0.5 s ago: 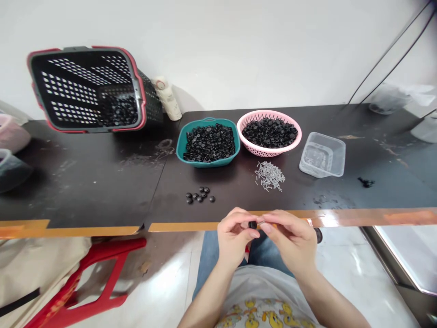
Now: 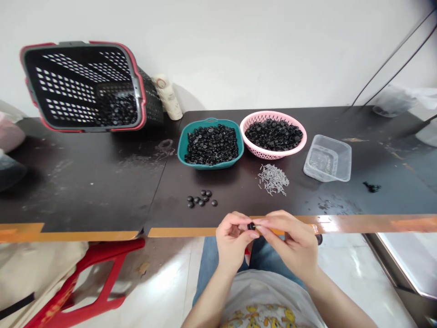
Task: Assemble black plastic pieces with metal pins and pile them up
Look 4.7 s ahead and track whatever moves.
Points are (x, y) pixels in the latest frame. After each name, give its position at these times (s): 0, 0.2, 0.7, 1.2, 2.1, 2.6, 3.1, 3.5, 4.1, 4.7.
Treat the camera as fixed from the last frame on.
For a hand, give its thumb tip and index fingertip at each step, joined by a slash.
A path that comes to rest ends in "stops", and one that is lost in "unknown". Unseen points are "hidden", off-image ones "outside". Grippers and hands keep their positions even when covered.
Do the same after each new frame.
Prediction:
small black plastic disc: (251, 226) (252, 224) (251, 219) (249, 216) (240, 213) (249, 219) (264, 223) (267, 222) stops
round black plastic cap: hidden hidden hidden hidden hidden (256, 217) (274, 218) (269, 220) stops
left hand: (260, 232)/(250, 225) (258, 228)/(250, 224) (254, 213)/(257, 222) (248, 212)/(251, 212) (238, 208)/(242, 207) (247, 212)/(251, 219) (271, 225)/(263, 224) (272, 225)/(264, 225) (273, 219)/(262, 222) (273, 225)/(268, 219)
right hand: (262, 229)/(259, 225) (261, 226)/(258, 225) (254, 221)/(257, 221) (277, 143)/(273, 143) (277, 137)/(274, 136) (256, 222)/(251, 213) (279, 223)/(276, 212) (272, 228)/(272, 216) (273, 223)/(273, 213) (271, 223)/(273, 216)

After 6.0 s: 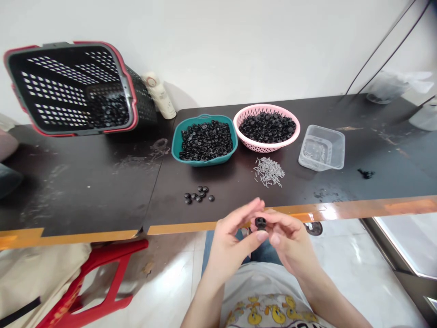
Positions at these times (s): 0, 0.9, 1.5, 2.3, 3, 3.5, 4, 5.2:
small black plastic disc: (260, 223) (259, 223) (256, 223) (241, 219) (215, 195) stops
round black plastic cap: (260, 222) (259, 222) (256, 223) (241, 218) (215, 195) stops
left hand: (269, 233)/(260, 202) (266, 231)/(264, 210) (263, 231)/(261, 211) (245, 222)/(247, 219) (204, 140)/(203, 139) (207, 132)/(204, 131) (245, 212)/(236, 204) (263, 229)/(257, 227)
right hand: (269, 237)/(265, 218) (259, 237)/(261, 217) (259, 239)/(260, 219) (245, 226)/(238, 212) (217, 200)/(212, 194) (261, 168)/(258, 169) (255, 172)/(253, 176) (259, 224)/(252, 226)

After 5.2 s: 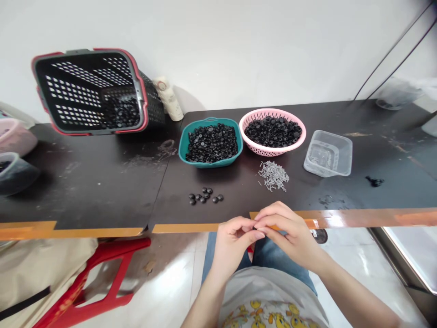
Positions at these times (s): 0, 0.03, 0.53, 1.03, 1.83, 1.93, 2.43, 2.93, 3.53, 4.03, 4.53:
small black plastic disc: hidden hidden hidden hidden (255, 205) (258, 206) (271, 212) (289, 181) (305, 171) (272, 183) (226, 185)
round black plastic cap: hidden hidden hidden hidden (268, 194) (268, 196) (274, 209) (292, 179) (308, 169) (274, 181) (227, 184)
left hand: (266, 233)/(261, 230) (267, 233)/(261, 231) (261, 219)/(262, 215) (247, 219)/(255, 214) (261, 208)/(251, 199) (266, 209)/(255, 203) (279, 215)/(268, 210) (301, 186)/(284, 184) (316, 174)/(298, 174) (279, 189)/(265, 188) (234, 188)/(220, 191)
right hand: (262, 227)/(256, 229) (262, 228)/(256, 230) (269, 205)/(256, 197) (265, 143)/(264, 146) (273, 192)/(267, 187) (275, 197)/(271, 191) (281, 211)/(285, 202) (300, 183)/(299, 172) (315, 177)/(314, 167) (281, 187)/(281, 176) (234, 189)/(229, 177)

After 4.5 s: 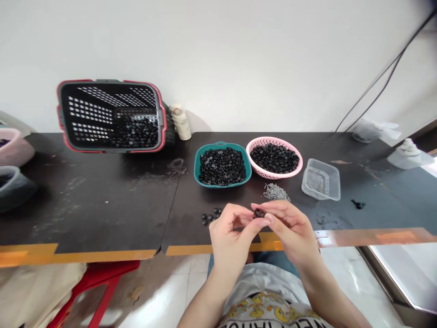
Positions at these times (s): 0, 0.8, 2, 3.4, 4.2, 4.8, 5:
small black plastic disc: (259, 214) (278, 230) (302, 231) (282, 233) (286, 237) stops
round black plastic cap: (259, 213) (278, 230) (302, 231) (282, 233) (287, 237) stops
left hand: (266, 217)/(254, 219) (294, 245)/(271, 245) (314, 240)/(303, 240) (293, 240)/(278, 252) (304, 253)/(279, 254) (303, 251)/(276, 254) (300, 248)/(276, 253)
right hand: (264, 218)/(262, 208) (280, 236)/(276, 222) (314, 237)/(303, 228) (295, 242)/(281, 223) (292, 241)/(292, 234) stops

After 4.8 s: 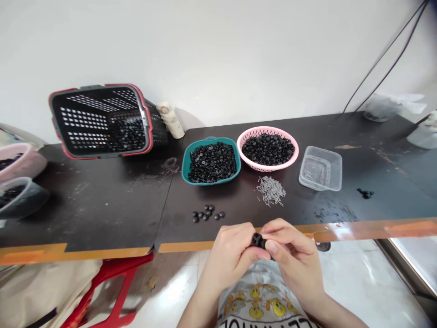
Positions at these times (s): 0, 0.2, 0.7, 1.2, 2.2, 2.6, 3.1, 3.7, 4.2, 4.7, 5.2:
small black plastic disc: (258, 241) (257, 238) (253, 244) hidden hidden hidden hidden (238, 213) (228, 211) stops
round black plastic cap: (259, 241) (257, 238) (253, 244) hidden hidden hidden hidden (238, 213) (228, 211) stops
left hand: (271, 257)/(251, 257) (268, 252)/(251, 256) (260, 248)/(246, 259) (237, 246)/(243, 267) (235, 242)/(241, 266) (240, 240)/(246, 261) (237, 238)/(239, 259) (215, 179)/(212, 189) (222, 161)/(219, 155) (218, 161)/(215, 159) (238, 198)/(238, 197)
right hand: (265, 242)/(265, 243) (263, 242)/(264, 239) (247, 251)/(238, 222) (236, 247)/(223, 247) (243, 238)/(226, 246) (234, 243)/(225, 246) (237, 243)/(226, 239) (236, 215)/(233, 211) (229, 215)/(223, 207) (248, 211)/(244, 209) (246, 198)/(240, 195)

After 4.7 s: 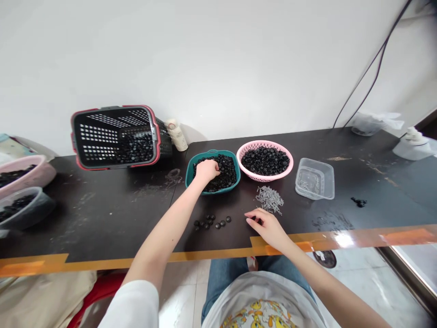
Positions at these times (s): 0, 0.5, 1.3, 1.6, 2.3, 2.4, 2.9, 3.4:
small black plastic disc: hidden (241, 204) (238, 229) (240, 224) (237, 227) (236, 227) (230, 231) (237, 237)
small black plastic disc: hidden (244, 205) (249, 220) stops
left hand: (220, 172)/(217, 170) (239, 206)/(238, 205) (235, 224)/(238, 236) (239, 221)/(242, 226) (237, 227)/(237, 227) (237, 227)/(235, 228) (234, 231)/(236, 230) (245, 240)/(236, 224)
right hand: (249, 219)/(245, 218) (246, 205)/(240, 203) (253, 214)/(247, 211) (258, 199)/(258, 199) (250, 199)/(252, 198) (247, 199)/(249, 199) (242, 211)/(242, 214) (244, 236)/(241, 234)

